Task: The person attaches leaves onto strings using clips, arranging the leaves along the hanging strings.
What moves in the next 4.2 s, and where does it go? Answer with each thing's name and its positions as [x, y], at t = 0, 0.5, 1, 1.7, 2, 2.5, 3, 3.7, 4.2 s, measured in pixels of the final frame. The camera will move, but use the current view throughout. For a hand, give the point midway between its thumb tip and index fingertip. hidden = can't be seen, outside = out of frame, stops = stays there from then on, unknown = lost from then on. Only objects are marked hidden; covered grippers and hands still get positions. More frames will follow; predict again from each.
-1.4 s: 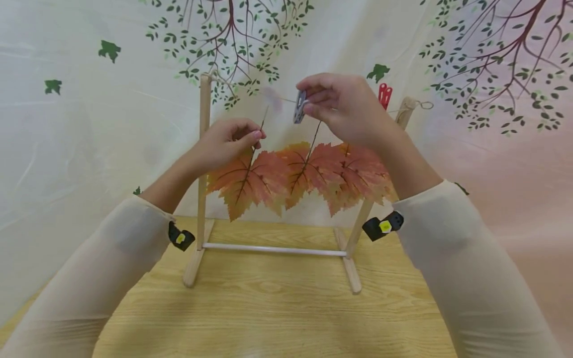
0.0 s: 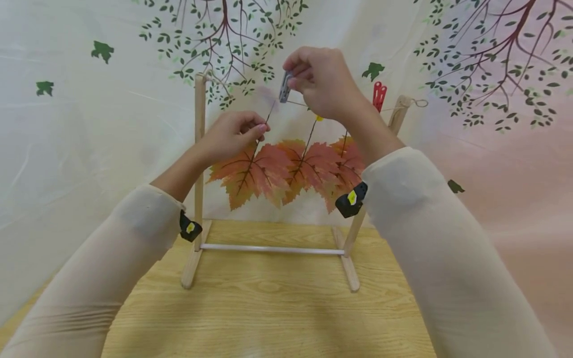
gray clothespin: [286, 87] [285, 91] [279, 93] [279, 97] stops
left hand: [268, 131] [270, 131] [271, 133] [273, 129] [273, 126] [273, 126] [269, 127] [250, 122] [227, 139]
right hand: [289, 78] [289, 78] [282, 81] [282, 86] [280, 88] [275, 88] [275, 87] [292, 78] [347, 80]

